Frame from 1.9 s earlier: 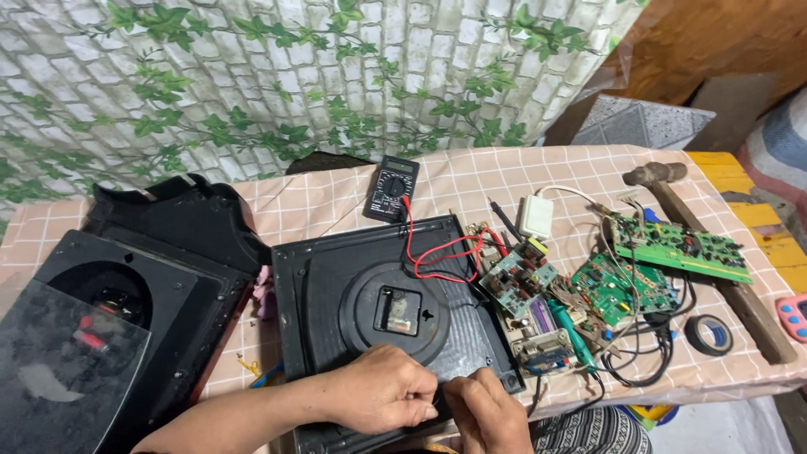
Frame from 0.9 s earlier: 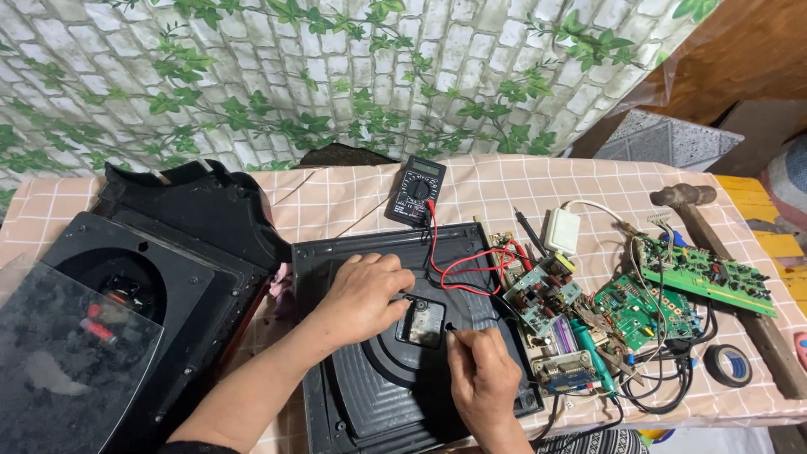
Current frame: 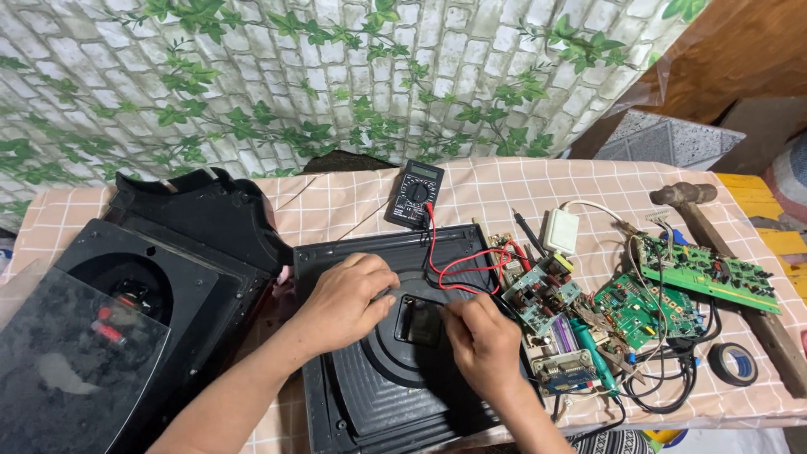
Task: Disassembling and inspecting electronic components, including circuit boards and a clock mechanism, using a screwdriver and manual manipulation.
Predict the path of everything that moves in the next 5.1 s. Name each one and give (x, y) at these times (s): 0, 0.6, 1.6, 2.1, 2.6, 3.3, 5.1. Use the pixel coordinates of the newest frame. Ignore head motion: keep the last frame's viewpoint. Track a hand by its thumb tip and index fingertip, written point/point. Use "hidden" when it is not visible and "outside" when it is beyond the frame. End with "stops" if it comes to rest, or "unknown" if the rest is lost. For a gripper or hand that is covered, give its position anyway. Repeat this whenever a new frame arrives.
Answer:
square black clock back panel: (414, 330) (414, 330) (414, 330) (414, 330) (414, 330) (414, 330) (332, 370)
left hand: (391, 300)/(394, 287) (393, 305)/(394, 292) (391, 307)/(388, 296) (402, 304)/(396, 292) (398, 296)/(399, 282) (408, 264)/(395, 233) (308, 295)/(287, 280)
right hand: (446, 310)/(450, 311) (411, 276)/(411, 282) (411, 284)/(411, 289) (413, 291)/(409, 289) (443, 315)/(437, 313) (486, 410)/(488, 415) outside

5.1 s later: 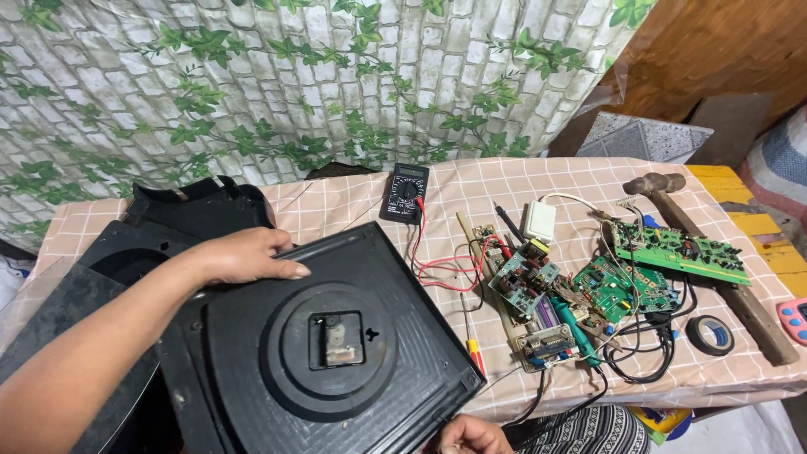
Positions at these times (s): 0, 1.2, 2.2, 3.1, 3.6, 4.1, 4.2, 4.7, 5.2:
square black clock back panel: (330, 347) (432, 321) (432, 332) stops
thin black wire: hidden (511, 326) (500, 339) (509, 332) (508, 335) (508, 338) (509, 336) hidden hidden
left hand: (305, 272)/(287, 263) (344, 287)/(353, 278) (337, 325)/(347, 300) (336, 330)/(345, 307) (337, 331)/(343, 308) (343, 329)/(353, 307) (341, 337)/(339, 320) (339, 336)/(349, 317) (334, 344)/(346, 314)
right hand: (442, 450)/(446, 453) (522, 335)/(521, 338) (468, 363)/(468, 356) (447, 348)/(454, 351) (446, 340)/(450, 340) (456, 349)/(458, 333) (459, 350)/(460, 336) (444, 349)/(450, 353) (436, 352)/(441, 356)

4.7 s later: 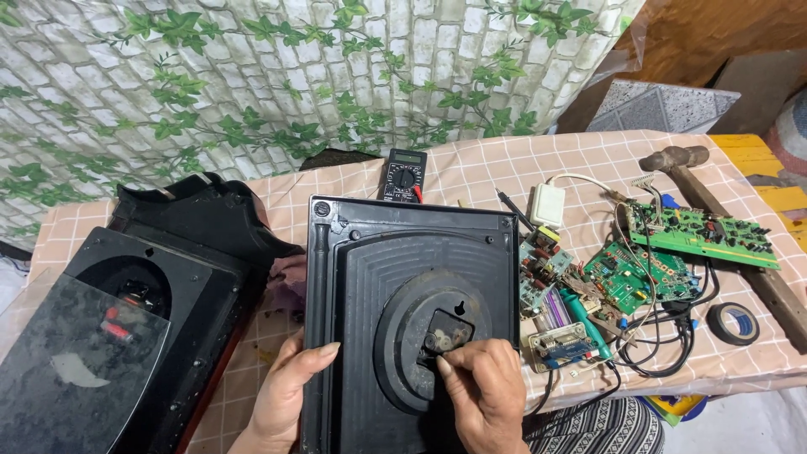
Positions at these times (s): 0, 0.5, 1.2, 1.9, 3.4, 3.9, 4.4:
left hand: (330, 345)/(341, 323) (325, 353)/(338, 320) (315, 363)/(334, 324) (327, 337)/(326, 305) (391, 350)/(391, 339) (394, 357)/(397, 357) (390, 348)/(387, 354)
right hand: (439, 362)/(447, 366) (431, 365)/(437, 369) (435, 360)/(439, 365) (418, 353)/(425, 358) (408, 350)/(411, 348) stops

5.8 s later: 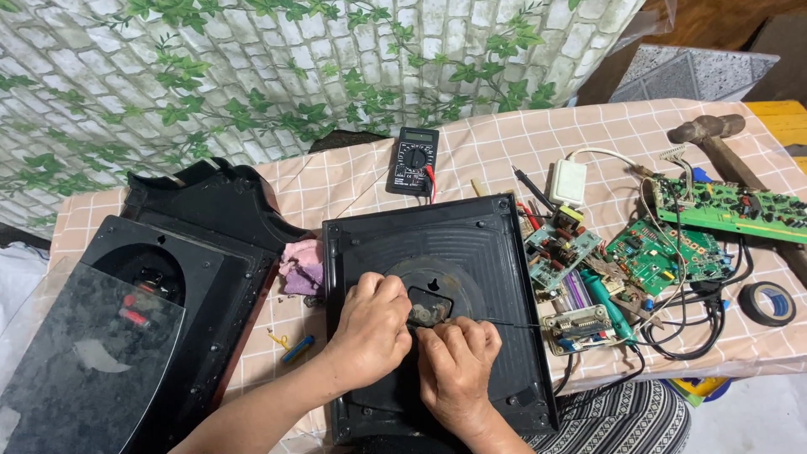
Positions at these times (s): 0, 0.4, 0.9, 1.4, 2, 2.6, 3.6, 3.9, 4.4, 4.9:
thin black wire: (509, 325) (511, 325) (515, 323) (514, 325) (514, 326) (512, 321) (532, 319) (537, 338) (544, 368) (550, 394)
left hand: (397, 329)/(397, 326) (402, 330)/(403, 321) (408, 326)/(408, 324) (407, 324)/(401, 324) (404, 322)/(400, 319) (413, 317)/(408, 317) (327, 296)/(303, 256) (346, 274)/(326, 233) (386, 250)/(380, 219) (412, 226)/(396, 204)
right hand: (425, 337)/(420, 332) (428, 343)/(419, 334) (430, 337)/(428, 337) (436, 342)/(432, 338) (434, 341)/(427, 331) (433, 338)/(429, 335) (545, 334)/(544, 319) (625, 356)/(639, 339) (581, 379)/(578, 381) (556, 410)/(560, 413)

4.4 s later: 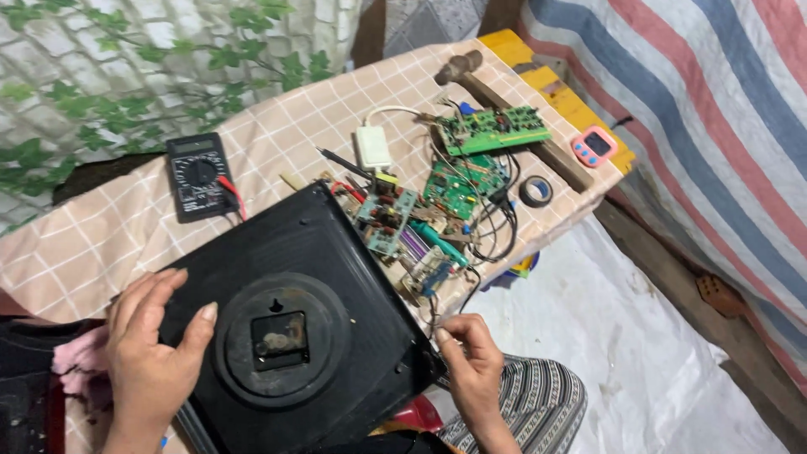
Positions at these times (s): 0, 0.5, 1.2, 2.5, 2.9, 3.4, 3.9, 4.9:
square black clock back panel: (282, 339) (288, 344) (304, 331) stops
thin black wire: (412, 337) (427, 354) hidden (420, 349) (403, 339) (404, 329) (410, 326) (415, 342)
left hand: (205, 306)/(179, 276) (230, 263)/(203, 242) (230, 244)/(226, 256) (380, 399)/(391, 363) (379, 420)/(384, 404) (386, 379)/(403, 381) (381, 372)/(377, 376) (310, 365)/(304, 385)
right hand: (441, 332)/(440, 334) (435, 364)/(439, 365) (452, 346)/(452, 345) (425, 389)/(427, 387) (407, 374)/(412, 366) (410, 365)/(417, 357) (417, 361)/(418, 363) (445, 349)/(441, 342)

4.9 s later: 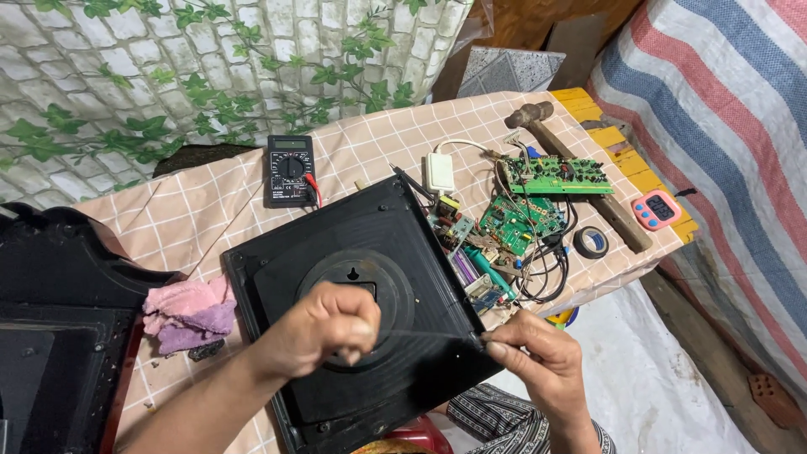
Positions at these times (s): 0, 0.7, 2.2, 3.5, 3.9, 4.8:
thin black wire: (464, 333) (452, 299) (406, 292) (413, 299) (412, 298) (419, 298)
left hand: (369, 331)/(360, 349) (345, 301)/(327, 319) (323, 267)/(335, 237) (275, 228)/(247, 245) (247, 226)/(259, 219) (228, 239)/(243, 196)
right hand: (489, 348)/(485, 342) (468, 309)/(461, 292) (387, 333)/(386, 332) (394, 343)/(394, 345) (392, 343)/(387, 340) (370, 344)/(370, 339)

